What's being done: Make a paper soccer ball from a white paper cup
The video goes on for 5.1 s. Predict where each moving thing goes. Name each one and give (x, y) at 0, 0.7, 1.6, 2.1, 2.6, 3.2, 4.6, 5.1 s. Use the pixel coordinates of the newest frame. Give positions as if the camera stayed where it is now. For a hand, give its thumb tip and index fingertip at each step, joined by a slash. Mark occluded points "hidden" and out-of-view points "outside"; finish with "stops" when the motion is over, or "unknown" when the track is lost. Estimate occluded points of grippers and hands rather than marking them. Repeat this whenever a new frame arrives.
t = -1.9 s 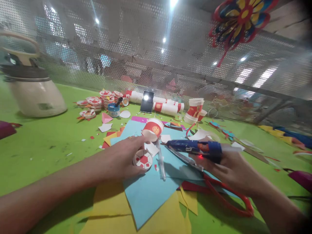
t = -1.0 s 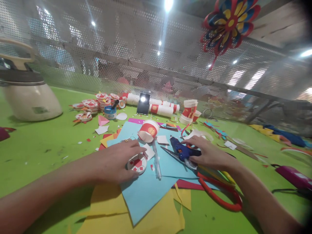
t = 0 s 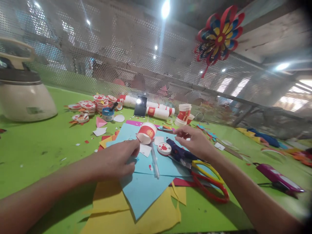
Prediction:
red and white paper soccer ball disc: (164, 149) (163, 145) (142, 164) (136, 161) (136, 161) (139, 166) (143, 164) (143, 166)
clear pen: (155, 161) (155, 161) (156, 154) (152, 149) stops
left hand: (131, 164)/(134, 159) (135, 160)/(138, 156) (143, 172)/(149, 148) (138, 166)/(146, 147) (136, 169)/(143, 153) (139, 175)/(150, 151) (147, 177)/(151, 149) (140, 176)/(153, 150)
right hand: (176, 138)/(173, 138) (159, 152)/(159, 135) (161, 157)/(153, 150) (154, 162)/(153, 169) (151, 164)/(153, 172) (152, 154)/(149, 160) (157, 156)/(153, 162) (157, 155)/(153, 161)

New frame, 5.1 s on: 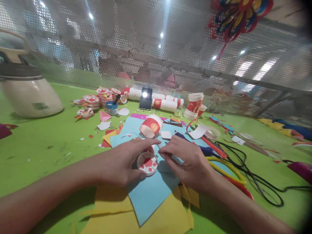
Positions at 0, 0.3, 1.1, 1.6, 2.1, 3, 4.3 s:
left hand: (145, 173)/(159, 145) (142, 171)/(158, 143) (149, 168)/(149, 157) (149, 166)/(149, 157) (150, 168)/(149, 158) (149, 168)/(148, 164) (149, 173)/(153, 169)
right hand: (164, 152)/(159, 158) (163, 153)/(158, 159) (156, 156)/(157, 163) (158, 155)/(159, 165) (161, 157)/(158, 164) (165, 153)/(164, 162) (159, 160)/(163, 169)

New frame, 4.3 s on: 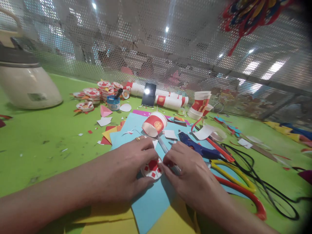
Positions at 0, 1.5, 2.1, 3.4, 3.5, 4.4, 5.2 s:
left hand: (152, 175)/(156, 172) (153, 176)/(156, 173) (153, 178)/(157, 169) (150, 178)/(157, 164) (151, 178)/(157, 164) (149, 178)/(157, 164) (149, 178)/(159, 160)
right hand: (163, 162)/(167, 171) (162, 164)/(167, 171) (165, 164)/(167, 171) (166, 165)/(157, 170) (166, 165)/(158, 171) (165, 163)/(160, 173) (174, 151)/(168, 151)

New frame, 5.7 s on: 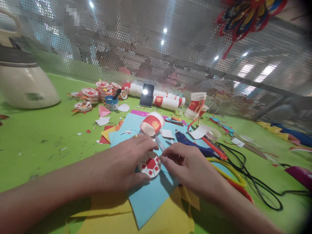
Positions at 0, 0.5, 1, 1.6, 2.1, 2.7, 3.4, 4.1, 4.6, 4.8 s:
red and white paper soccer ball disc: (150, 164) (151, 165) (152, 165) (153, 165) (153, 165) (153, 165) (155, 161) (153, 152) stops
left hand: (147, 173)/(156, 157) (149, 174)/(158, 156) (150, 174)/(160, 155) (151, 175)/(160, 155) (152, 174)/(161, 154) (151, 174)/(161, 154) (148, 171)/(160, 149) (152, 165)/(161, 139) (150, 163)/(159, 137) (150, 164)/(158, 141)
right hand: (164, 158)/(162, 164) (161, 161)/(161, 169) (161, 160)/(161, 168) (162, 160)/(162, 169) (165, 161)/(164, 170) (165, 162)/(162, 168) (169, 146)/(171, 163) (160, 148)/(163, 156) (159, 151)/(160, 154) (159, 152)/(159, 156)

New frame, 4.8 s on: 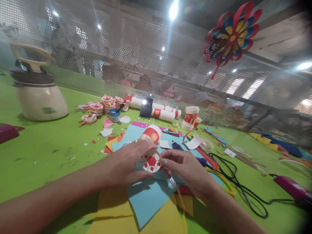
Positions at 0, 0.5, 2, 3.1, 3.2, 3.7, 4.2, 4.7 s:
red and white paper soccer ball disc: (152, 161) (144, 163) (140, 163) (140, 163) (140, 163) (140, 163) (140, 163) hidden
scissors with red and yellow handles: (214, 175) (214, 175) (214, 175) (214, 175) (214, 175) (214, 175) (214, 175) (201, 172)
small pinkish-red paper scrap: hidden hidden hidden hidden hidden hidden (142, 130) (164, 154)
left hand: (150, 172)/(157, 151) (144, 172)/(151, 159) (92, 92)/(86, 87) (98, 142)/(98, 136) (100, 139)/(100, 134) (99, 139)/(98, 134) (144, 129)/(143, 132) (169, 158)/(164, 157)
right hand: (157, 161)/(157, 165) (172, 144)/(174, 152) (166, 151)/(164, 153) (166, 152)/(163, 155) (166, 152)/(163, 155) (166, 151)/(164, 154) (173, 145)/(171, 149) (213, 186)/(212, 193)

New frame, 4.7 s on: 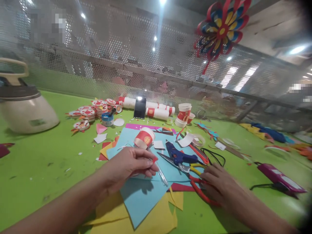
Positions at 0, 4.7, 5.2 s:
scissors with red and yellow handles: (190, 170) (193, 199) (201, 197)
right hand: (201, 181)/(201, 187) (194, 221)/(185, 197) (208, 211)/(199, 192)

